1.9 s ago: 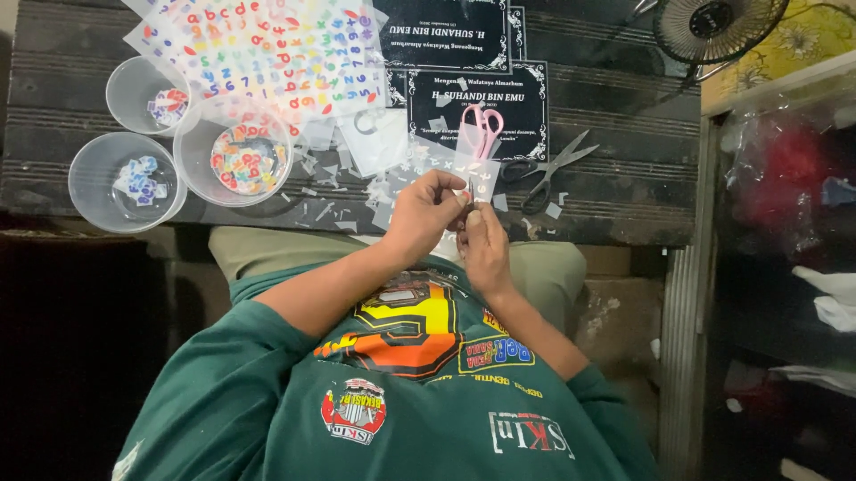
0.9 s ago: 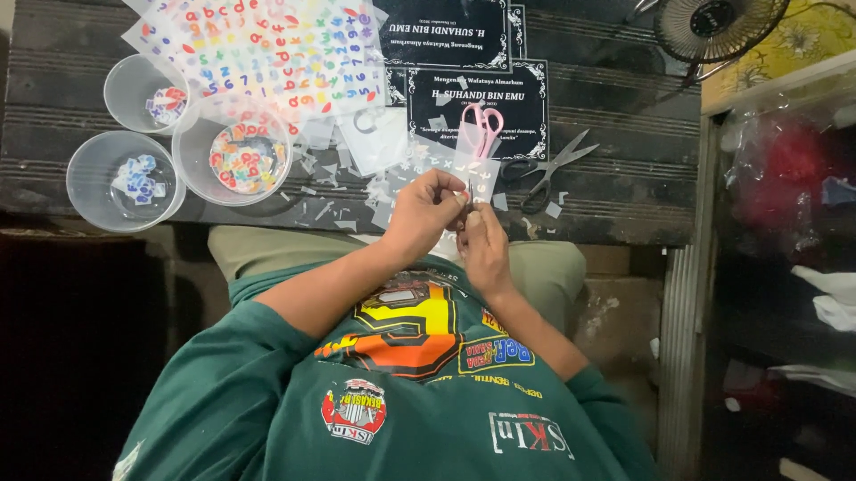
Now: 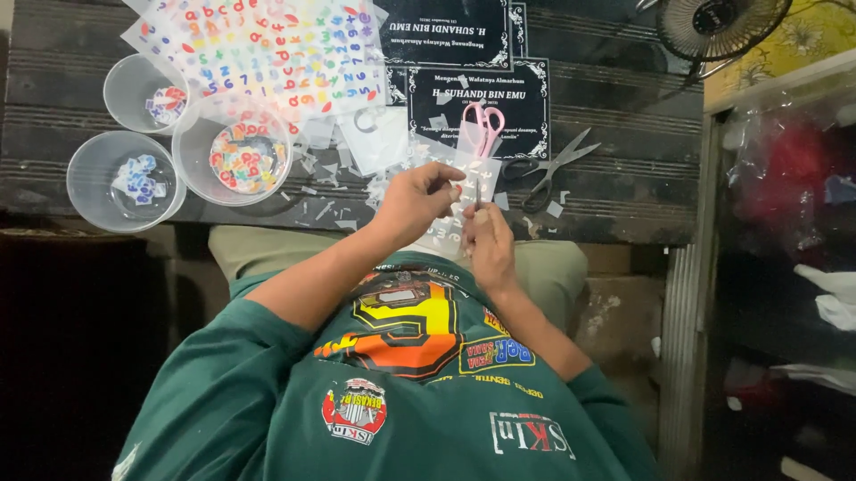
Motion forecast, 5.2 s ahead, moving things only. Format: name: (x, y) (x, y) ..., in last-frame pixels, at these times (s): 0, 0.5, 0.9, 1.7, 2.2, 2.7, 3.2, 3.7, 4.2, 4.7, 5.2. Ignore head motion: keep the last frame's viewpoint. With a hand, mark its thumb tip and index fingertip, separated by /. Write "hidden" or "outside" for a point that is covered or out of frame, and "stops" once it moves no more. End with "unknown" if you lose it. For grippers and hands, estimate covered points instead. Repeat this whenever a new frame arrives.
translucent sheet of colourful letters and numbers: (449, 203) (449, 203) (449, 203) (449, 203) (449, 203) (441, 182) (441, 187) (430, 148) (418, 145) (381, 172) (374, 176)
small thread snips: (477, 203) (476, 215) (475, 214) (487, 211) (510, 199) (509, 203) (482, 199) (481, 196) (480, 192) (480, 207) (479, 209)
small cut-out red letter piece: (452, 186) (431, 171) (409, 168) (260, 158) hidden hidden hidden hidden hidden hidden hidden
left hand: (451, 194)/(459, 181) (414, 152)/(428, 163) (407, 166)/(402, 160) (255, 170)/(249, 160) (318, 161)/(290, 129) (388, 229)/(395, 200) (389, 236)/(398, 202) (472, 213)/(465, 155) (426, 169)/(432, 169) (351, 183)/(348, 185) (345, 203)/(333, 188)
right hand: (484, 211)/(464, 220) (484, 210)/(464, 217) (479, 209)/(462, 213) (484, 209)/(478, 207) (499, 196)/(497, 194) (500, 196)/(498, 197) (477, 204)/(482, 193) (460, 203)/(465, 179) (458, 216)/(448, 198) (476, 210)/(474, 203) (478, 207)/(472, 202)

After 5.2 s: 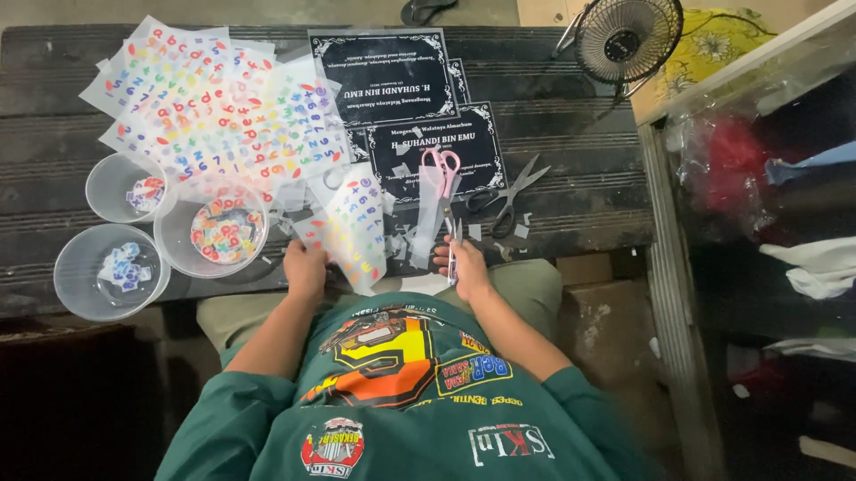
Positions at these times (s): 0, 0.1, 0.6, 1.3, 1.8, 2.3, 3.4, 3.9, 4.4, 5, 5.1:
translucent sheet of colourful letters and numbers: (350, 228) (352, 233) (350, 231) (352, 230) (354, 231) (355, 233) (354, 232) (385, 192) (396, 198) (392, 214) (395, 208)
small thread snips: (453, 243) (454, 243) (446, 243) (455, 241) (457, 242) (455, 244) (449, 243) (455, 247) (458, 251) (417, 256) (414, 255)
left hand: (326, 258)/(313, 246) (313, 257)/(303, 246) (313, 253)/(305, 250) (321, 250)/(312, 244) (318, 251)/(312, 247) (320, 250)/(315, 246) (324, 253)/(319, 247) (340, 223)/(334, 213) (358, 220)/(354, 211) (355, 239)/(350, 233) (357, 235)/(351, 229)
right hand: (453, 242)/(446, 238) (451, 244)/(446, 239) (447, 243)/(444, 239) (450, 240)/(446, 237) (454, 238)/(447, 237) (465, 237)/(460, 244) (448, 241)/(451, 241) (452, 243)/(451, 238) (456, 239)/(455, 236) (419, 249)/(409, 253) (412, 249)/(402, 251)

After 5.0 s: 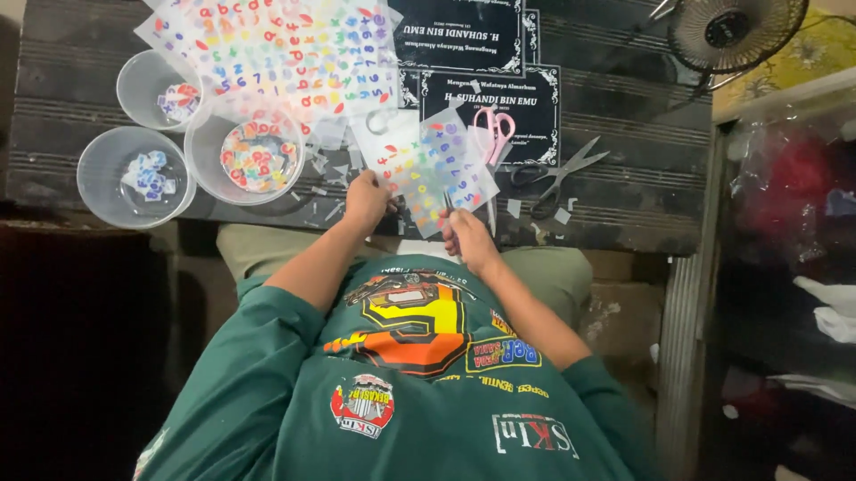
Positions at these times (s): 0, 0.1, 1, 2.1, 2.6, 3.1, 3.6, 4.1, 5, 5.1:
translucent sheet of colourful letters and numbers: (435, 171) (439, 166) (441, 179) stops
small thread snips: (451, 220) (448, 219) (425, 219) (421, 218) (419, 220) (419, 216) stops
left hand: (390, 190)/(385, 183) (392, 186)/(386, 179) (396, 187)/(392, 186) (399, 191)/(397, 193) stops
right hand: (454, 214)/(442, 216) (448, 212)/(436, 212) (425, 211)/(414, 220) (421, 210)/(411, 221) (418, 210)/(410, 230) (420, 209)/(412, 231) (421, 210)/(412, 222) stops

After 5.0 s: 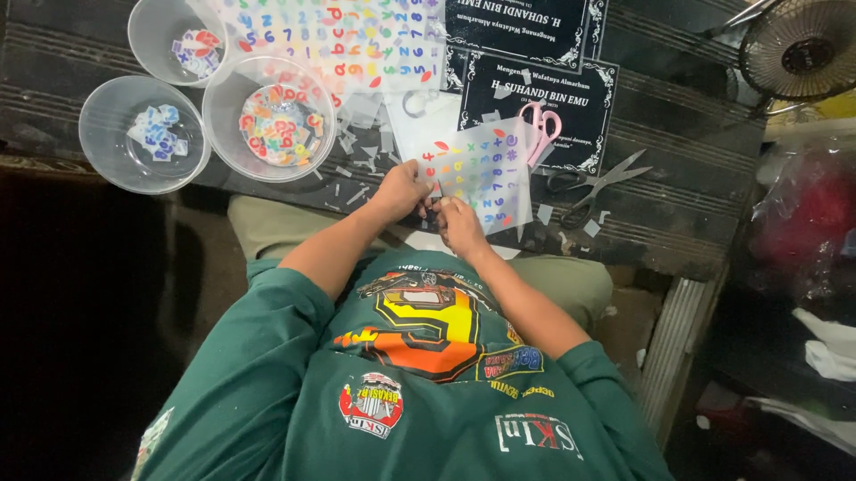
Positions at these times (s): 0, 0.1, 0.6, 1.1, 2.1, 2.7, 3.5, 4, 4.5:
left hand: (430, 186)/(427, 182) (430, 185)/(428, 182) (430, 185)/(427, 180) (430, 185)/(428, 180) (432, 185)/(431, 181) (432, 186)/(429, 181) (435, 190)/(424, 186) (421, 176)/(423, 166) (429, 162)/(428, 156)

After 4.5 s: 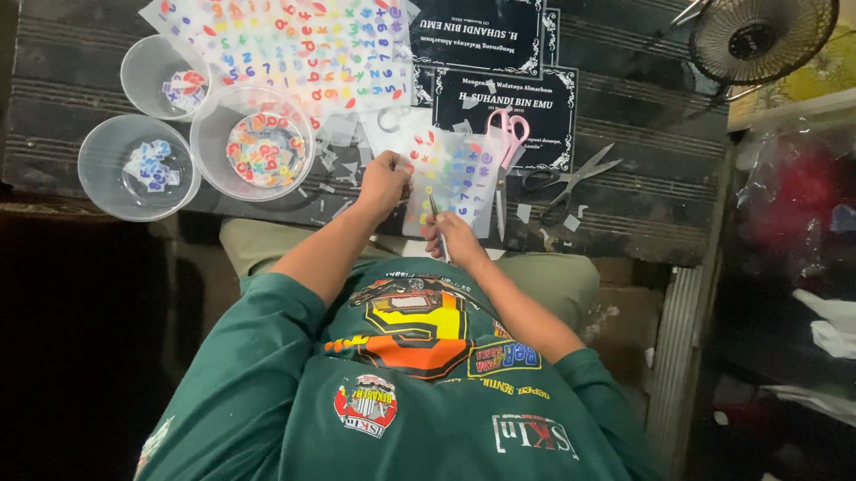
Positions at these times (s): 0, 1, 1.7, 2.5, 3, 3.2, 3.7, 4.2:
left hand: (408, 173)/(408, 168) (424, 186)/(424, 189) (421, 193)/(423, 191) (421, 190)/(424, 195) (412, 185)/(418, 190) (415, 187)/(419, 193) (412, 189)/(414, 195) (409, 198)/(406, 198)

